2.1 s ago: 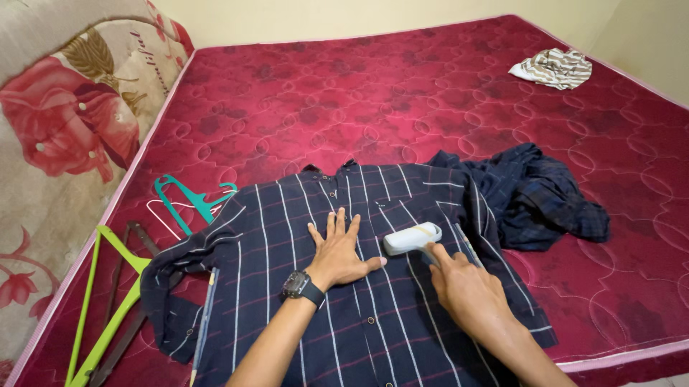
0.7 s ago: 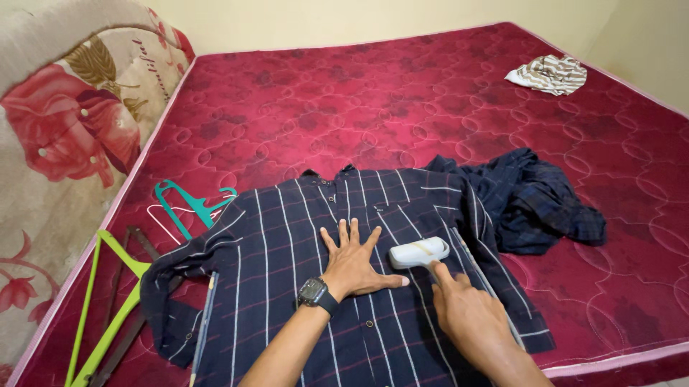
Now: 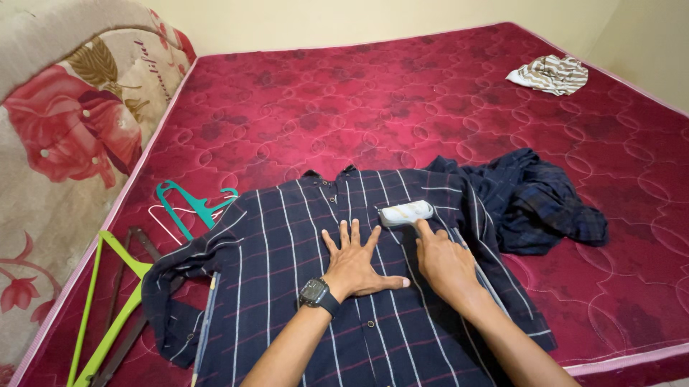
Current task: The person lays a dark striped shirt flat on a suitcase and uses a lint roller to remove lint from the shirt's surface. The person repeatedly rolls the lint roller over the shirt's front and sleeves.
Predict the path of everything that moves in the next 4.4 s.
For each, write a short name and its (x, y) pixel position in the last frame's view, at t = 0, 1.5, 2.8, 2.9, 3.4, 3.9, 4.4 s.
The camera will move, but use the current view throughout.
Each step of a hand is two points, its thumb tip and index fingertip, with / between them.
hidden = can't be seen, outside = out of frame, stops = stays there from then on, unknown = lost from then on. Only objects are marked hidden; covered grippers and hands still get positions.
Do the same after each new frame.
white lint roller with grey handle: (408, 215) (426, 235) (428, 249) (420, 243) (429, 254) (455, 280) (432, 254)
left hand: (406, 288)/(373, 226) (411, 284)/(378, 226) (419, 301)/(382, 233) (419, 300)/(380, 232) (422, 307)/(381, 227) (423, 313)/(388, 239) (426, 315)/(390, 242)
right hand: (421, 242)/(424, 226) (446, 269)/(445, 245) (459, 280)/(450, 254) (449, 273)/(441, 247) (461, 288)/(449, 255) (497, 320)/(476, 278) (467, 288)/(454, 255)

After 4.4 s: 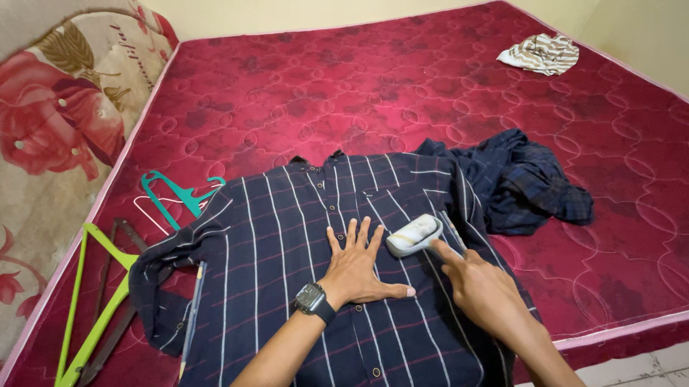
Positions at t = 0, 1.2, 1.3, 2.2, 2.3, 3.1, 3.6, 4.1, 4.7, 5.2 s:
white lint roller with grey handle: (417, 238) (420, 237) (419, 236) (446, 268) (438, 261) (418, 244) (423, 257) (401, 234) (417, 257) (384, 220)
left hand: (411, 298)/(376, 226) (408, 298)/(372, 230) (408, 298)/(371, 230) (408, 299)/(372, 229) (408, 299)/(372, 229) (409, 300)/(374, 230) (407, 300)/(375, 230) (408, 300)/(362, 226) (404, 301)/(356, 228) (396, 318)/(343, 243)
right hand: (451, 270)/(438, 238) (453, 271)/(440, 238) (450, 269)/(436, 236) (484, 312)/(467, 269) (473, 302)/(459, 261) (447, 281)/(436, 246) (450, 296)/(437, 260) (430, 267)/(418, 236) (443, 298)/(432, 260) (401, 249)/(399, 223)

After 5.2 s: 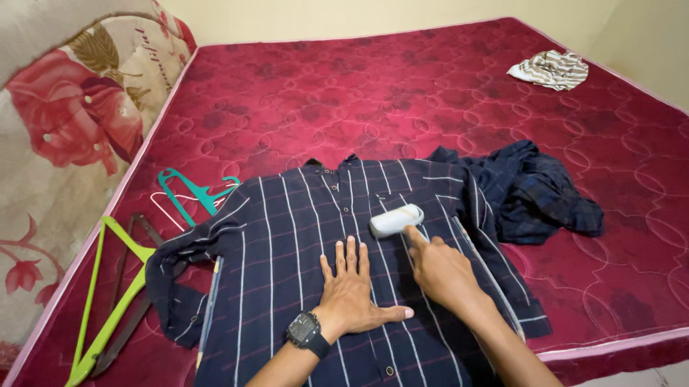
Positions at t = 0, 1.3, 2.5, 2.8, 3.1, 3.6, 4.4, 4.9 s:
white lint roller with grey handle: (398, 223) (377, 226) (390, 249) (380, 239) (379, 241) (400, 284) (406, 267) (435, 305)
left hand: (409, 318)/(357, 243) (407, 317)/(352, 255) (401, 321)/(347, 254) (401, 322)/(344, 254) (400, 322)/(342, 255) (395, 337)/(357, 249) (394, 347)/(361, 253) (398, 326)/(376, 258)
right hand: (415, 251)/(413, 226) (387, 252)/(386, 229) (402, 287)/(402, 258) (390, 268)/(390, 247) (387, 274)/(387, 248) (421, 331)/(413, 290) (434, 308)/(423, 272) (471, 354)/(452, 309)

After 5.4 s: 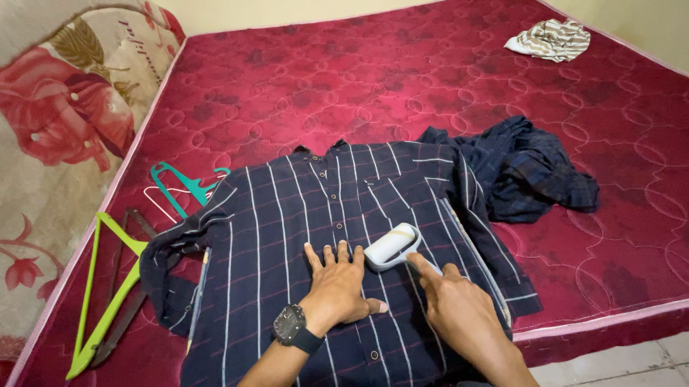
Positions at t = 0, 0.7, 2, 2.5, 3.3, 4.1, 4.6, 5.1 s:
white lint roller with grey handle: (396, 248) (442, 293) (447, 263) (442, 253) (482, 286) (458, 263) (460, 264) (472, 267)
left hand: (383, 311)/(356, 246) (403, 312)/(374, 234) (414, 319)/(391, 248) (426, 333)/(396, 251) (427, 335)/(410, 258) (443, 327)/(406, 254) stops
right hand: (428, 285)/(413, 253) (486, 344)/(463, 296) (489, 309)/(471, 264) (479, 290)/(464, 254) (536, 331)/(509, 284) (499, 323)/(482, 266) (497, 329)/(485, 270) (512, 329)/(500, 272)

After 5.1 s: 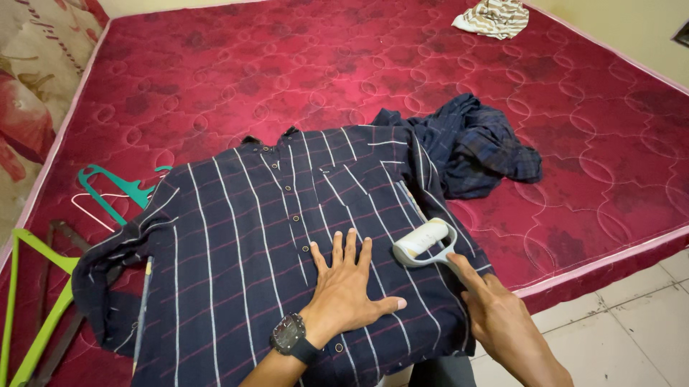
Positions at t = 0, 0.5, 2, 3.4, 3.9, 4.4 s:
white lint roller with grey handle: (426, 244) (423, 242) (439, 272) (405, 261) (404, 265) (431, 291)
left hand: (401, 306)/(362, 238) (401, 305)/(360, 237) (403, 302)/(360, 236) (384, 316)/(343, 244) (378, 324)/(341, 246) (379, 333)/(336, 249)
right hand: (465, 299)/(452, 247) (457, 287)/(450, 244) (485, 307)/(466, 266) (442, 294)/(427, 261) (438, 298)/(425, 265) (482, 325)/(456, 286)

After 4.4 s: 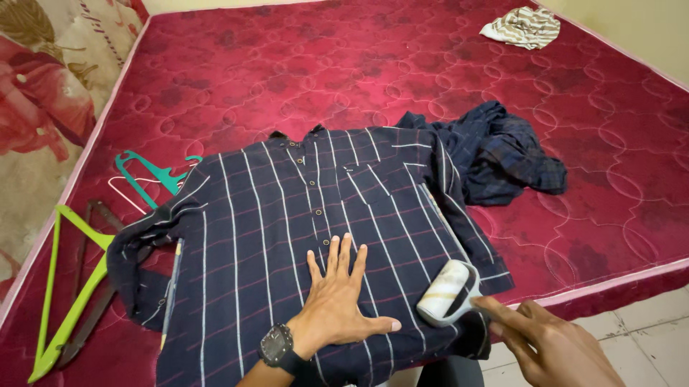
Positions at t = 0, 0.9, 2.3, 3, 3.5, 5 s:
white lint roller with grey handle: (450, 293) (411, 279) (419, 306) (388, 300) (355, 283) (402, 309)
left hand: (397, 329)/(357, 246) (385, 342)/(345, 255) (382, 359)/(340, 253) (383, 363)/(334, 260) (362, 354)/(315, 255) (361, 360)/(326, 272)
right hand: (501, 331)/(476, 290) (452, 315)/(436, 281) (472, 337)/(447, 307) (439, 322)/(416, 296) (396, 317)/(377, 279) (455, 329)/(428, 304)

